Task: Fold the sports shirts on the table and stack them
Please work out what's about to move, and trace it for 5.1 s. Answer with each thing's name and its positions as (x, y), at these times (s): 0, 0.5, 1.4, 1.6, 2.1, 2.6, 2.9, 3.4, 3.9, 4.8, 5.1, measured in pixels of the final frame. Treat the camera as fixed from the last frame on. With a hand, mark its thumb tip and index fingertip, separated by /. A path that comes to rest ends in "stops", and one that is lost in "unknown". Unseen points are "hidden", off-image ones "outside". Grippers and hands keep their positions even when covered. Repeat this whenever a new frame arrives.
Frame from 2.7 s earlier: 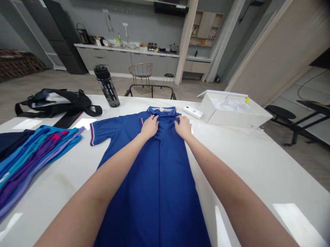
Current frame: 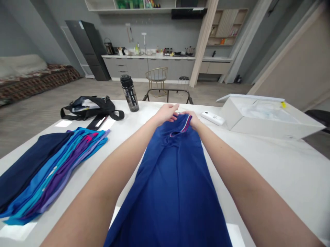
royal blue polo shirt: (173, 175) (172, 172) (175, 176) (173, 181) (176, 205) (176, 216) (178, 218) (185, 224) (185, 225) (187, 241) (185, 229)
left hand: (178, 106)/(176, 112) (163, 124)/(162, 124) (169, 131)/(169, 130) (170, 152)/(169, 149) (151, 193)/(154, 187) (143, 227)/(146, 215) outside/(143, 245) outside outside outside outside
right hand: (180, 113)/(179, 116) (186, 133)/(189, 134) (182, 135)/(182, 135) (174, 155)/(171, 151) (173, 165)/(171, 163) (166, 190)/(160, 182) (163, 211)/(158, 203) outside/(168, 236) outside outside outside

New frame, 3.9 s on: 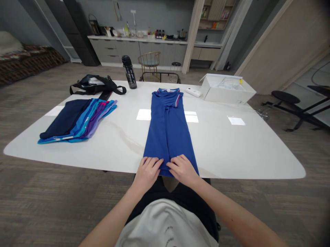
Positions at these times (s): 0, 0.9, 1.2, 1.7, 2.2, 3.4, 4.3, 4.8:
left hand: (157, 167)/(163, 160) (147, 175)/(155, 173) (151, 179)/(156, 177) (164, 158)/(168, 150) (166, 162)/(172, 153) (138, 166)/(148, 166) (146, 173)/(151, 174) (147, 174)/(151, 174)
right hand: (171, 166)/(167, 164) (181, 172)/(176, 169) (177, 177)/(175, 174) (173, 167)/(171, 164) (175, 163)/(171, 156) (203, 171)/(197, 170) (200, 174)/(195, 175) (199, 176)/(194, 175)

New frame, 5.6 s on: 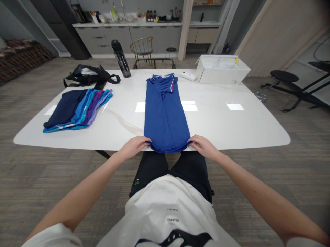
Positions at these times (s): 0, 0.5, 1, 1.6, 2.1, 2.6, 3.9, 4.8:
royal blue polo shirt: (164, 111) (164, 111) (163, 103) (164, 102) (164, 101) (164, 96) (164, 94) (163, 92)
left hand: (149, 144)/(152, 143) (150, 147)/(153, 147) (149, 117)/(151, 117) (153, 109)/(152, 108) (155, 102)/(155, 105) (152, 81)/(155, 83) (160, 75)/(162, 74) (161, 84)/(161, 81)
right hand: (191, 143)/(186, 143) (190, 146)/(186, 146) (185, 118)/(185, 121) (178, 110)/(180, 109) (178, 103)/(179, 104) (178, 83)/(176, 83) (168, 73)/(167, 71) (165, 84)/(164, 80)

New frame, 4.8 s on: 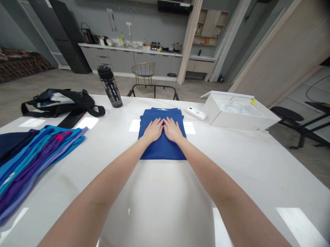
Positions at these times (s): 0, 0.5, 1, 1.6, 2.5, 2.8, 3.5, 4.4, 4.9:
royal blue polo shirt: (162, 136) (162, 136) (163, 139) (164, 150) outside (169, 230) (208, 226) (275, 189) (286, 190)
left hand: (161, 126)/(161, 120) (163, 140)/(164, 132) (157, 158)/(157, 148) (140, 172)/(141, 172) outside/(153, 229) (155, 193)/(154, 173) (195, 192)/(190, 172) (267, 172)/(256, 159) (282, 189)/(269, 172)
right hand: (166, 125)/(165, 119) (169, 139)/(170, 130) (180, 158)/(179, 148) (193, 173)/(188, 172) (204, 234)/(199, 213) (172, 191)/(174, 172) (207, 188)/(206, 170) (270, 167)/(264, 157) (276, 177)/(275, 167)

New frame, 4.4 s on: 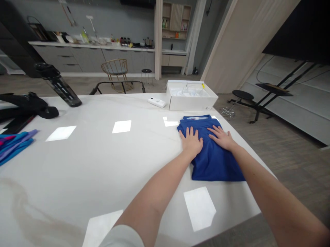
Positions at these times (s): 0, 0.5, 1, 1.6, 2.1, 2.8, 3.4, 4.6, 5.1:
royal blue polo shirt: (209, 150) (213, 147) (214, 144) (217, 145) (218, 146) (206, 150) stops
navy T-shirt with patterned shoulders: outside outside outside outside outside outside outside outside (107, 155)
left hand: (202, 137)/(197, 130) (209, 146)/(205, 138) (213, 149)/(211, 139) (218, 177)/(216, 168) (221, 185)/(219, 184) (141, 172)/(146, 170) outside (0, 166)/(16, 167) (118, 157)/(120, 146)
right hand: (209, 135)/(208, 129) (210, 140)/(212, 134) (214, 142)/(215, 134) (250, 166)/(254, 163) (259, 170)/(259, 168) (154, 168)/(153, 169) (17, 181)/(20, 181) (30, 171)/(25, 158) (134, 138)/(141, 147)

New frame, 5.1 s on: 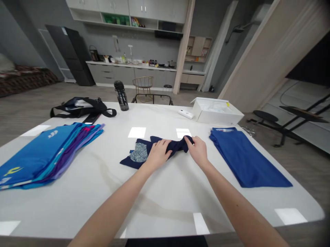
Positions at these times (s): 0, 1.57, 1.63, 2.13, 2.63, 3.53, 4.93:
navy T-shirt with patterned shoulders: (155, 149) (160, 159) (160, 158) (167, 148) (156, 155) (156, 164) (163, 167)
left hand: (171, 150)/(172, 142) (153, 158)/(154, 152) (153, 157)/(154, 153) (156, 149)/(157, 140) (151, 139)/(152, 135) (140, 147)/(139, 138) (139, 142)/(142, 138)
right hand: (185, 138)/(188, 146) (170, 164)/(168, 164) (170, 161)/(169, 162) (186, 144)/(188, 146) (167, 206)/(162, 205) (171, 162)/(170, 160) (183, 145)/(184, 139)

